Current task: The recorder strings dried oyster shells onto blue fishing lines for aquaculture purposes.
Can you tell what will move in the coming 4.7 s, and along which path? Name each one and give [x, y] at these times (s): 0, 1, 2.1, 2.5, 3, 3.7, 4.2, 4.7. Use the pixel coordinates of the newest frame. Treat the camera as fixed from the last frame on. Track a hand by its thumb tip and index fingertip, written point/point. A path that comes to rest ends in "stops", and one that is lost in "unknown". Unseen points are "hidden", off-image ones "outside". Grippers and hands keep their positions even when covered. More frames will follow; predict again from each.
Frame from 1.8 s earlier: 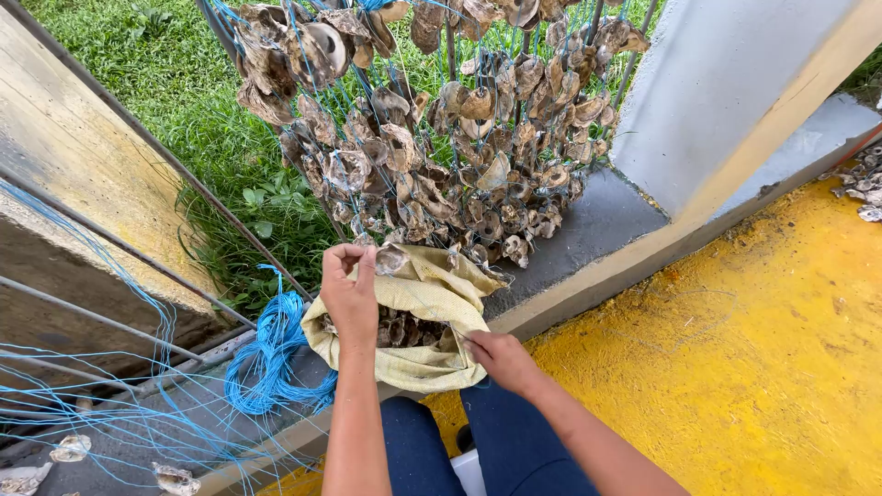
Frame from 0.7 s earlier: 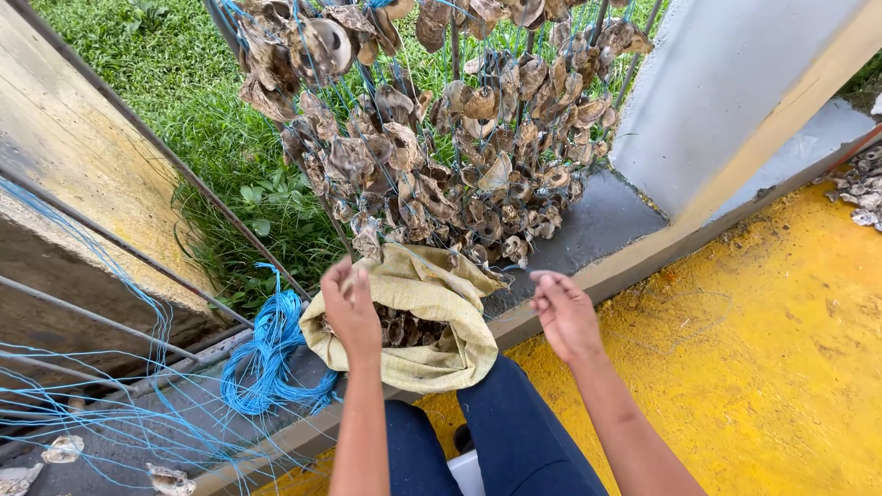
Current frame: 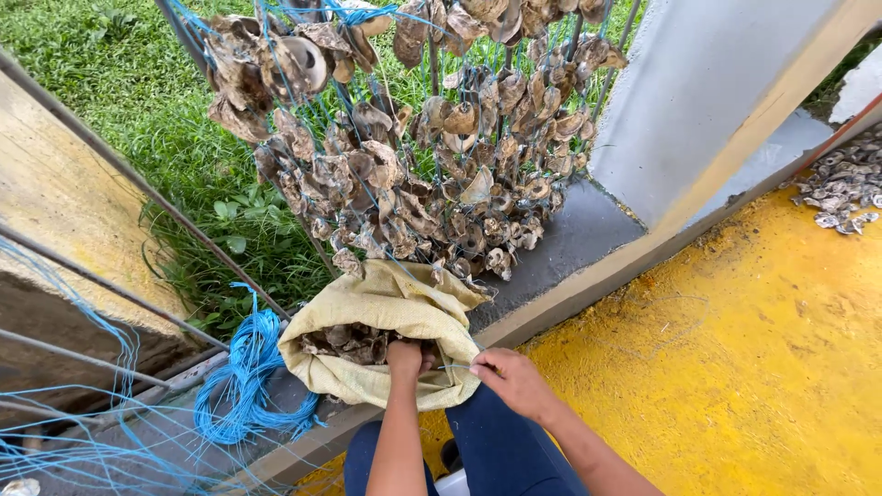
white oyster shell with dark spot: hidden [377, 350] [380, 364] [379, 367] [376, 368] [375, 372] [407, 383] [400, 375]
single blue fishing line: [448, 366] [439, 385] [397, 324] [395, 331] [395, 330] [395, 329] stops
left hand: [419, 331]/[426, 342] [351, 355]/[358, 351] [355, 358]/[382, 341] [354, 358]/[371, 337] [354, 356]/[371, 332] [351, 359]/[370, 335] [401, 367]/[398, 338] [376, 348]/[390, 341]
right hand: [474, 371]/[477, 367] [463, 388]/[467, 386] [425, 364]/[426, 356] [422, 372]/[424, 365] [423, 372]/[423, 366] [422, 373]/[422, 365] [420, 359]/[422, 355] [411, 348]/[407, 345]

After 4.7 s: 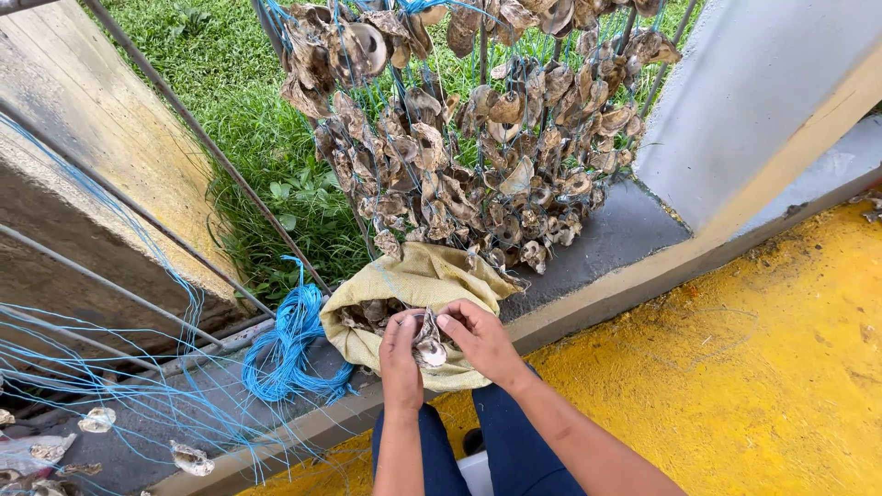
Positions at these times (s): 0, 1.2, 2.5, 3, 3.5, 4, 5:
white oyster shell with dark spot: [429, 346] [437, 354] [424, 339] [425, 333] [429, 334] [427, 323] [426, 307]
single blue fishing line: [425, 298] [428, 301] [409, 290] [410, 281] [416, 278] [413, 272] [413, 270]
left hand: [409, 319]/[421, 315] [417, 339]/[416, 335] [461, 418]/[471, 430] [401, 344]/[396, 328] [416, 307]/[416, 299] [423, 283]/[422, 281] [417, 282]/[427, 282]
right hand: [441, 322]/[437, 319] [444, 331]/[439, 325] [423, 319]/[412, 306] [424, 312]/[417, 304] [427, 303]/[426, 297] [427, 302]/[429, 290] [432, 292]/[431, 282]

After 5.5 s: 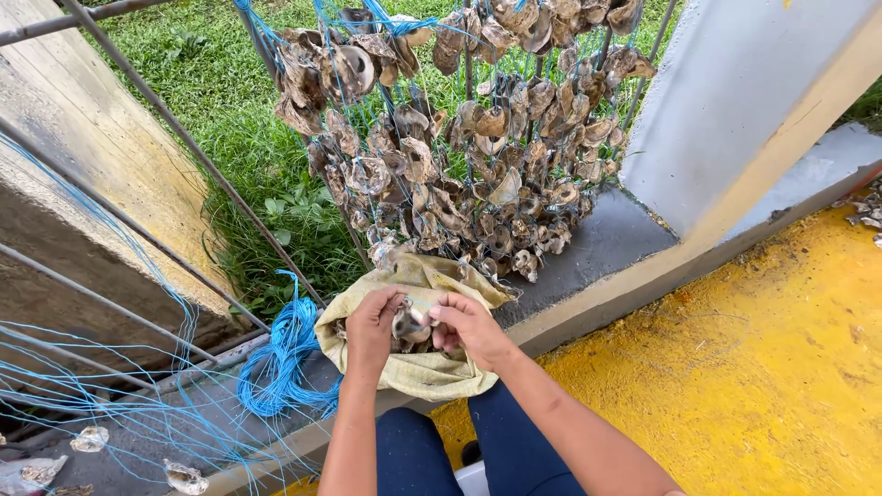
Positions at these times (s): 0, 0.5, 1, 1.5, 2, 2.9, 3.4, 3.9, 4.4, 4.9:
white oyster shell with dark spot: [418, 316] [427, 321] [431, 326] [440, 324] [432, 321] [430, 320] [417, 287] stops
single blue fishing line: [401, 285] [406, 292] [407, 292] [413, 288] [410, 288] [406, 292] [449, 328] [433, 322] [454, 322] [461, 325]
left hand: [400, 299]/[400, 290] [405, 306]/[408, 297] [407, 313]/[412, 301] [418, 318]/[420, 306] [421, 315]/[415, 305] [413, 318]/[408, 310] [430, 388]/[434, 388] [436, 360]/[440, 359] [429, 380]/[439, 375] [431, 352]/[431, 346]
right hand: [435, 310]/[431, 321] [452, 353]/[454, 354] [456, 376]/[458, 373] [451, 388]/[457, 382] [449, 387]/[446, 379] [443, 387]/[445, 380] [472, 345]/[470, 346] [459, 373]/[456, 368] [477, 376]/[467, 371] [476, 383]/[470, 375]

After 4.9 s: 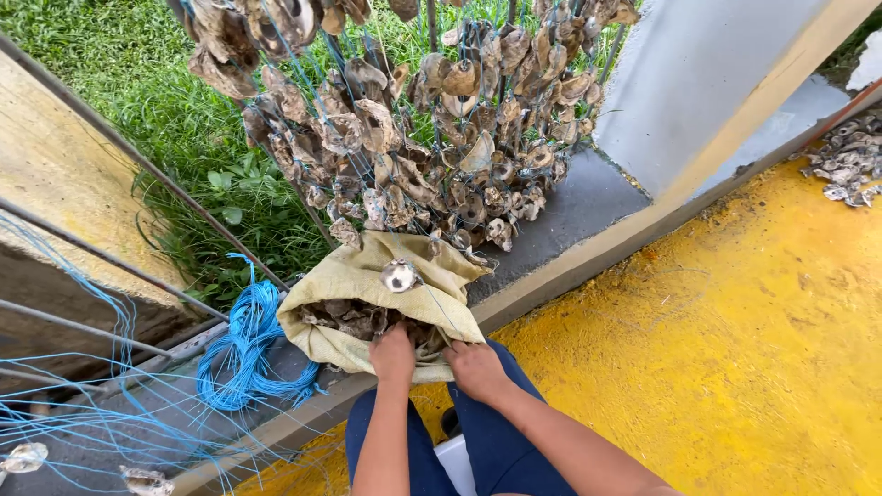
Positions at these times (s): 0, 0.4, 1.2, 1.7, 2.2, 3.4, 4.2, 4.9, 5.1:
single blue fishing line: [437, 306] [442, 306] [437, 303] [438, 304] [437, 307] [393, 283] stops
left hand: [406, 335]/[406, 328] [385, 323]/[384, 318] [409, 330]/[417, 319] [417, 322]/[412, 305] [389, 326]/[384, 321] [387, 336]/[383, 327] [362, 340]/[355, 324] [388, 337]/[379, 314] [374, 327]/[372, 311]
right hand: [456, 365]/[449, 357] [457, 365]/[446, 355] [454, 364]/[446, 355] [453, 365]/[445, 356] [452, 366]/[444, 355] [421, 332]/[413, 323] [399, 318]/[396, 311] [398, 317]/[399, 311] [400, 317]/[406, 290]

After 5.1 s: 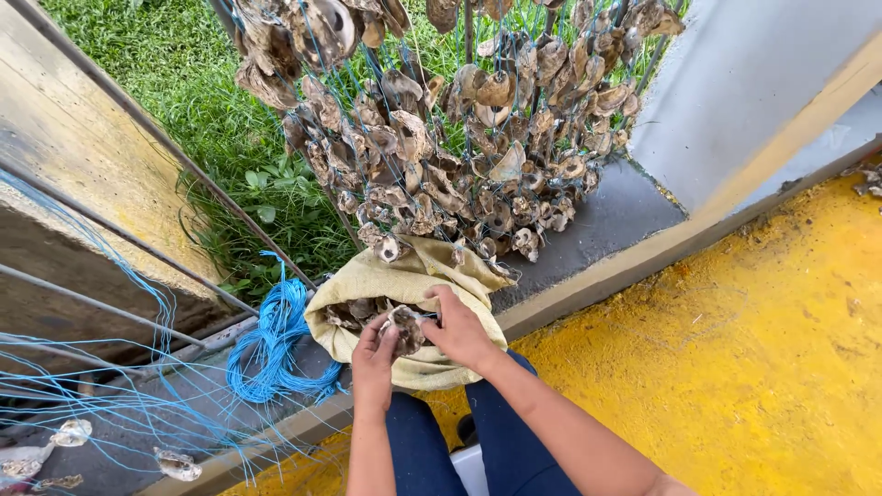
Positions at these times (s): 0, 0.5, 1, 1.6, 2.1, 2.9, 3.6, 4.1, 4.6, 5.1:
brown and white oyster shell: [402, 331] [390, 334] [403, 355] [415, 356] [418, 357] [417, 357] [426, 365] [431, 385] [440, 389] [447, 400]
single blue fishing line: [413, 285] [413, 285] [426, 304] [422, 293] [413, 302] [413, 297] [421, 310] [420, 322] [421, 330] [427, 337]
left hand: [396, 331]/[394, 315] [372, 326]/[380, 315] [382, 348]/[391, 339] [395, 349]/[403, 337] [398, 348]/[407, 334] [397, 348]/[410, 334] [422, 359]/[422, 344] [406, 382]/[400, 363] [405, 402]/[401, 379] [376, 405]/[392, 392]
right hand: [422, 323]/[429, 296] [427, 343]/[438, 319] [434, 328]/[434, 324] [428, 311]/[428, 299] [420, 324]/[421, 312] [422, 343]/[421, 312] [428, 349]/[429, 344] [432, 366]/[429, 363] [436, 370]/[427, 360] [444, 376]/[438, 370]

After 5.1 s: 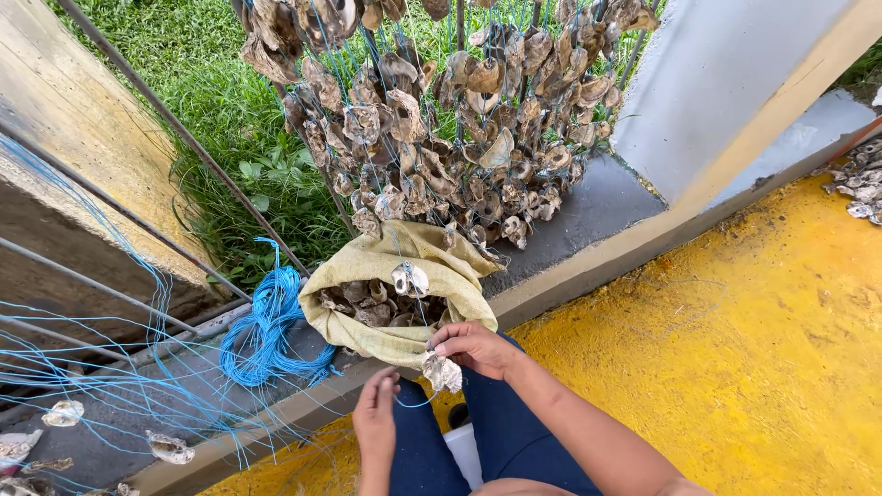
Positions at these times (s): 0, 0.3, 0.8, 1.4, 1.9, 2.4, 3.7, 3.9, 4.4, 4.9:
brown and white oyster shell: [441, 372] [450, 372] [458, 370] [447, 367] [434, 339] [426, 330] [436, 353] stops
left hand: [373, 379]/[388, 367] [430, 391]/[446, 370] [441, 394]/[466, 376] [428, 357]/[427, 348] [426, 329]/[426, 322] [423, 329]/[422, 324] [420, 351]/[418, 335] [421, 352]/[422, 344] stops
right hand: [438, 349]/[432, 344] [442, 352]/[436, 347] [451, 350]/[442, 347] [441, 350]/[436, 345] [439, 339]/[441, 332] [435, 328]/[435, 319] [443, 383]/[442, 376] [443, 384]/[445, 380] [442, 382]/[445, 380] [438, 384]/[437, 378]

